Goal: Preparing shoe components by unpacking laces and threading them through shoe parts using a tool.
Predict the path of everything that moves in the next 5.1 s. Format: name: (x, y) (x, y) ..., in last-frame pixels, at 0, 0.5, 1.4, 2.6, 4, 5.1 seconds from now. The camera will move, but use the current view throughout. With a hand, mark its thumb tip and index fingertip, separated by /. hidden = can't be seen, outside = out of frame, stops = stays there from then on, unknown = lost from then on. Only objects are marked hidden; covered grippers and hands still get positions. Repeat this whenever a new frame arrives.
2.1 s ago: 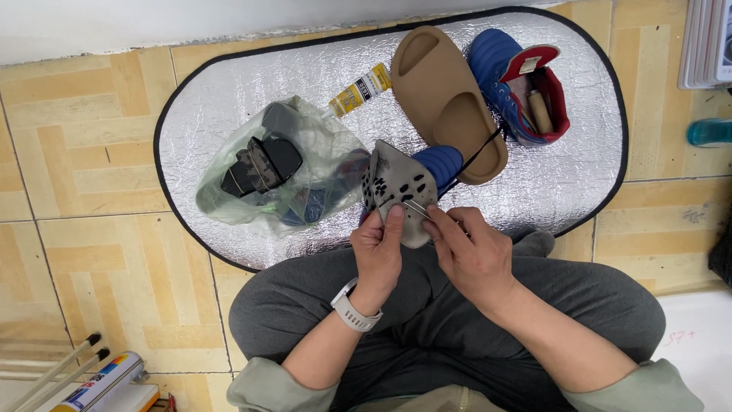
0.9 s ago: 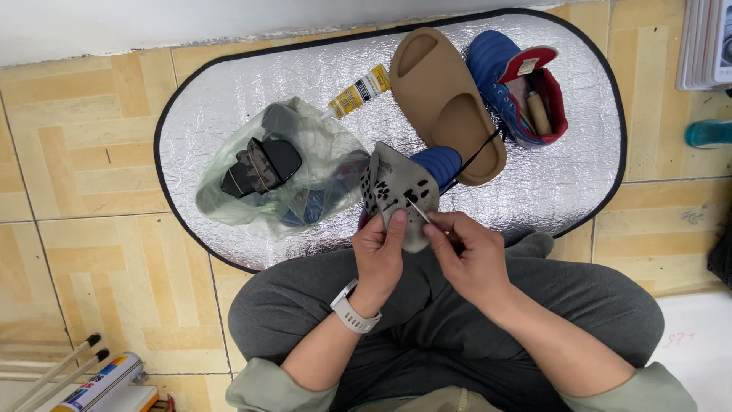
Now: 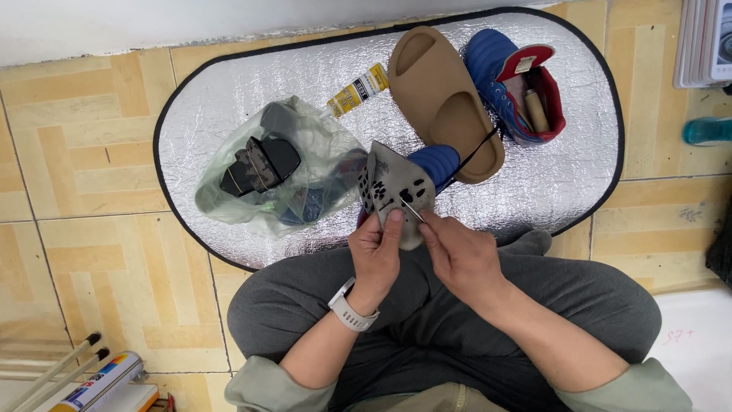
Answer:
right hand: (422, 223)/(419, 216) (428, 227)/(414, 231) (434, 223)/(433, 214) (429, 225)/(432, 211) (431, 223)/(417, 237) (423, 230)/(420, 222)

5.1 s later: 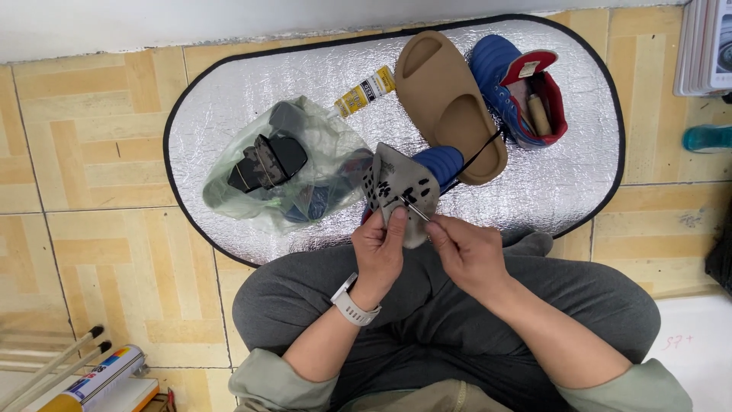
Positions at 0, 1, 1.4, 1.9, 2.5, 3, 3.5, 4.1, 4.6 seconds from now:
right hand: (428, 226)/(425, 218) (437, 218)/(437, 209) (441, 217)/(429, 233) (437, 218)/(423, 232) (434, 223)/(431, 214) (442, 219)/(440, 207) (438, 221)/(440, 212) (430, 223)/(432, 212) (436, 224)/(427, 231)

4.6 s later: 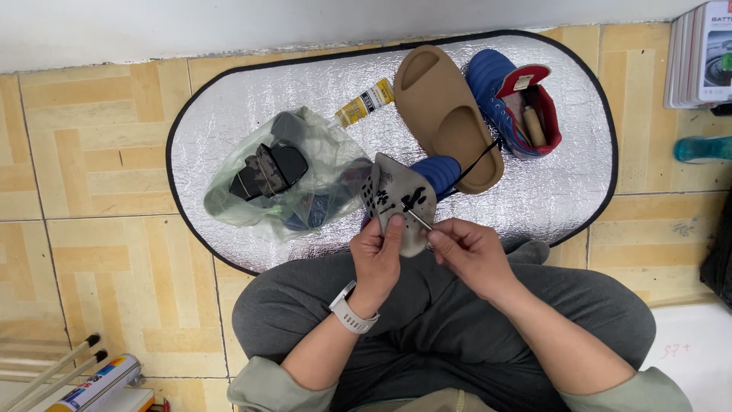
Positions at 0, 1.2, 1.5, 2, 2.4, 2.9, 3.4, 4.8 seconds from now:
right hand: (434, 232)/(425, 239) (428, 232)/(430, 222) (436, 232)/(429, 217) (430, 232)/(430, 226) (429, 234)/(433, 222) (433, 235)/(434, 220) (447, 215)/(427, 238) (431, 233)/(430, 218)

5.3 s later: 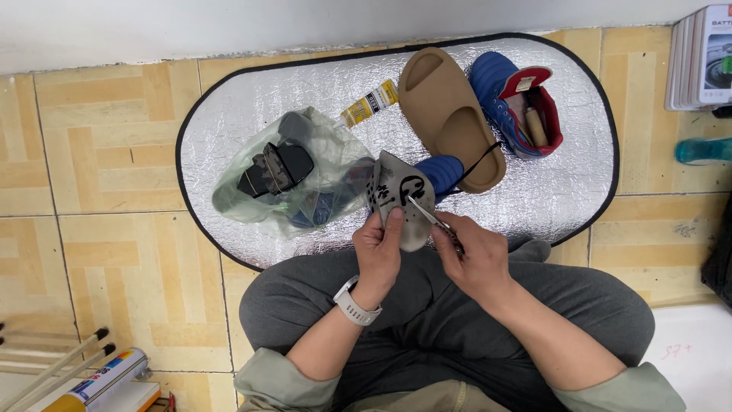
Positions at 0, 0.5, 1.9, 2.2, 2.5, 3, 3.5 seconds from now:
right hand: (434, 227)/(435, 212) (429, 230)/(430, 215) (438, 224)/(420, 240) (430, 232)/(431, 221) (439, 225)/(419, 241) (434, 227)/(432, 215) (440, 216)/(425, 222)

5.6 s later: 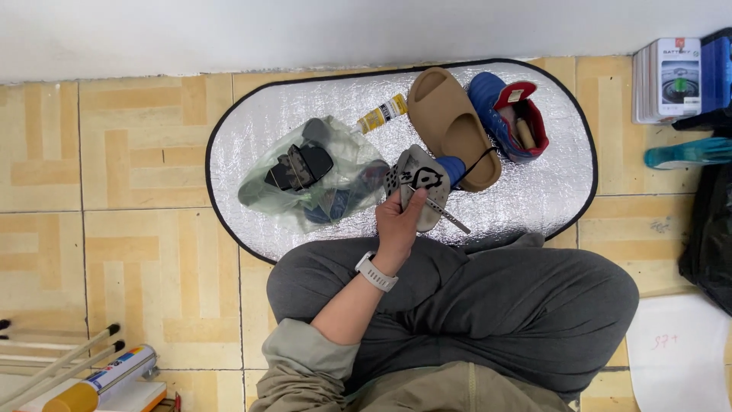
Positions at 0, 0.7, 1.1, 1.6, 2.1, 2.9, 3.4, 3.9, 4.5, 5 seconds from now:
grey perforated shoe piece with black lace: (419, 187) (425, 205) (416, 191) (411, 191) (423, 176) (417, 181) stops
metal tweezers: (445, 214) (456, 236) (446, 223) (441, 221) (435, 189) (442, 188) (439, 186) (442, 195) stops
left hand: (419, 188)/(423, 202) (430, 213)/(434, 222) (419, 198)/(423, 209) (414, 199)/(417, 213) (432, 187)/(433, 197) (413, 190)/(417, 187) (417, 190)/(421, 190) stops
right hand: (668, 55)/(664, 14) (665, 13)/outside unknown

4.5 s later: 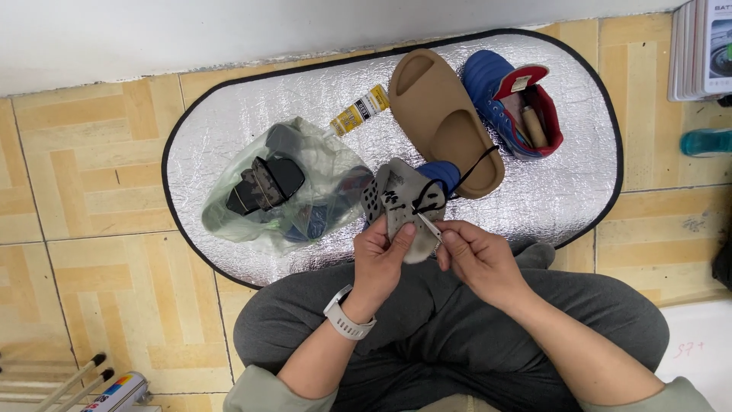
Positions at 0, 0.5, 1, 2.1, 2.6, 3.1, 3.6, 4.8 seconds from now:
metal tweezers: (433, 230) (433, 227) (437, 223) (433, 224) (430, 223) (429, 223) (429, 221) (451, 218)
right hand: (452, 234)/(429, 230) (448, 237)/(432, 223) (447, 231)/(445, 220) (450, 233)/(439, 217) (446, 235)/(437, 219) (448, 236)/(435, 225) (449, 237)/(439, 227) (462, 227)/(451, 217)

